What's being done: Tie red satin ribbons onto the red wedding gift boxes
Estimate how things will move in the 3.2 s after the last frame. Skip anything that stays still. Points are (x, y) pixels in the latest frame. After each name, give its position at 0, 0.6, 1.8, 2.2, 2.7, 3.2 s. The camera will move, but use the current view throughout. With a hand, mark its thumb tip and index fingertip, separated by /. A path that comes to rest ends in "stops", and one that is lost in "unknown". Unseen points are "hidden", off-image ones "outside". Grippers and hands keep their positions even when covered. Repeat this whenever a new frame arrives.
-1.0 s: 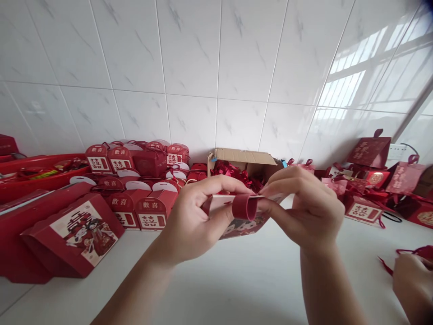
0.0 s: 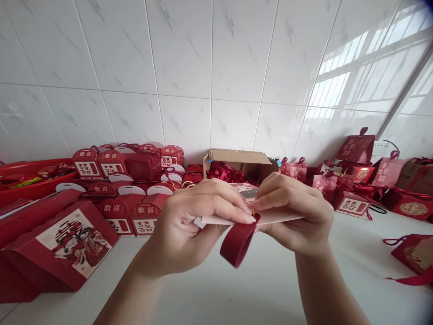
triangular gift box with cartoon couple: (245, 208) (234, 232) (225, 231) (226, 237) (218, 233) (248, 240)
left hand: (241, 218)/(261, 231) (238, 216)/(250, 204) (238, 193)/(231, 178) (238, 192)/(231, 180) (230, 189)/(223, 175) (231, 191)/(225, 175)
right hand: (250, 230)/(251, 214) (242, 215)/(260, 223) (233, 195)/(252, 204) (232, 199)/(254, 208) (228, 200)/(234, 186) (253, 208)/(254, 206)

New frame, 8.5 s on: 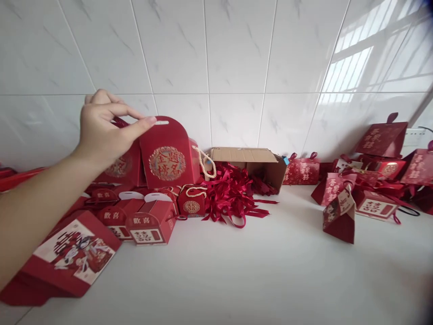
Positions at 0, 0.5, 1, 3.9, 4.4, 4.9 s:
red gold-emblem box with cream cord: (169, 158) (178, 274) (189, 219) stops
red gold-emblem box with rounded flaps: (122, 164) (124, 294) (118, 278) (112, 260) stops
red double-happiness gift box: hidden hidden hidden outside (196, 323) (217, 297)
left hand: (159, 119)/(146, 116) (161, 244)/(155, 253) (105, 312)/(129, 265) (78, 223)/(76, 227) (141, 320)/(114, 288) (208, 314)/(197, 284)

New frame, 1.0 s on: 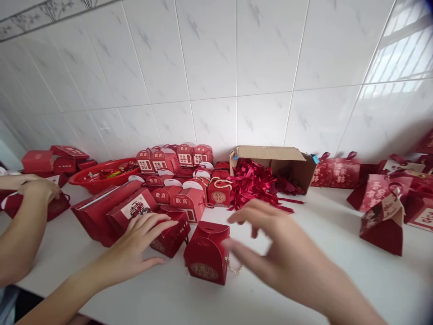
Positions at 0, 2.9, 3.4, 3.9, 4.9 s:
red gold-emblem box with rounded flaps: (170, 233) (173, 219) stops
red double-happiness gift box: hidden (197, 256) (225, 273) (241, 261) (254, 239)
red satin ribbon: hidden hidden hidden (260, 214) (325, 250)
left hand: (163, 254)/(176, 226) (165, 179)/(160, 184) (188, 261)/(173, 233) (233, 275)/(226, 247) (246, 221)/(249, 218)

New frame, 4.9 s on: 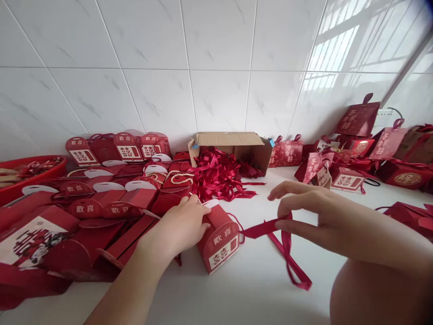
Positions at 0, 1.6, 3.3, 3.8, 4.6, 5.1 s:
red double-happiness gift box: (218, 238) (219, 236) (224, 244) stops
red satin ribbon: (284, 242) (271, 241) (263, 250) (296, 185) (256, 247) (258, 249)
left hand: (207, 222)/(212, 217) (205, 222)/(231, 220) (218, 193)/(215, 208) unknown
right hand: (278, 218)/(284, 227) (264, 211)/(267, 217) (229, 213)/(227, 216) (344, 142)/(334, 139) (229, 225)/(243, 240) (229, 223)/(240, 239)

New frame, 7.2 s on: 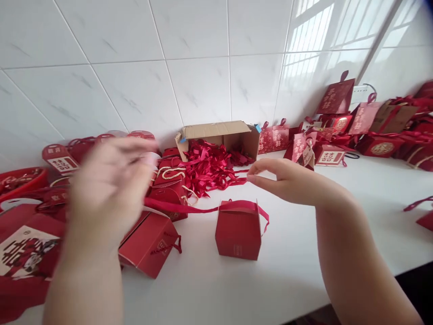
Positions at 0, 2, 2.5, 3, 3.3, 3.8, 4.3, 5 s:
red double-happiness gift box: (238, 230) (237, 251) (233, 251) (235, 254) (235, 254) (242, 252) (242, 253) (239, 244)
red satin ribbon: hidden (240, 222) (232, 229) (233, 233) (235, 233) (240, 230) (243, 223) (236, 216)
right hand: (250, 181)/(249, 187) (271, 225)/(285, 240) (271, 242)/(247, 220) (274, 232)/(266, 216) (279, 228)/(271, 218) (280, 226)/(273, 218) (285, 220)/(278, 211) (270, 235)/(266, 250)

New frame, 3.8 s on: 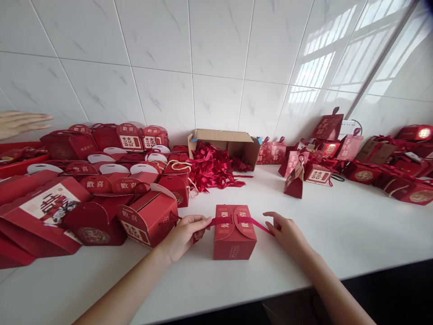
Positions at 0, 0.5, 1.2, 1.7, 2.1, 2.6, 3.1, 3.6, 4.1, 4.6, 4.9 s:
red double-happiness gift box: (234, 233) (234, 232) (233, 225) (232, 240) (233, 260) stops
red satin ribbon: (234, 219) (237, 212) (233, 206) (232, 217) (233, 234) (235, 230) (236, 233) (237, 237) (236, 239) (237, 236) (236, 235)
left hand: (214, 219)/(208, 230) (209, 211)/(212, 219) (201, 237)/(208, 225) (206, 242)/(207, 226) (191, 242)/(194, 224) (173, 205)/(182, 197) (196, 171)/(209, 170) (211, 160)/(225, 157) (213, 152)/(225, 150) (217, 149)/(231, 149) (241, 163)/(238, 150)
right hand: (268, 223)/(263, 217) (273, 217)/(268, 211) (259, 222)/(254, 237) (257, 238)/(246, 228) (272, 243)/(269, 232) (283, 222)/(288, 222) (282, 182)/(280, 182) (283, 159)/(279, 160) (276, 167)/(273, 167) (279, 170)/(274, 168) (267, 174)/(260, 171)

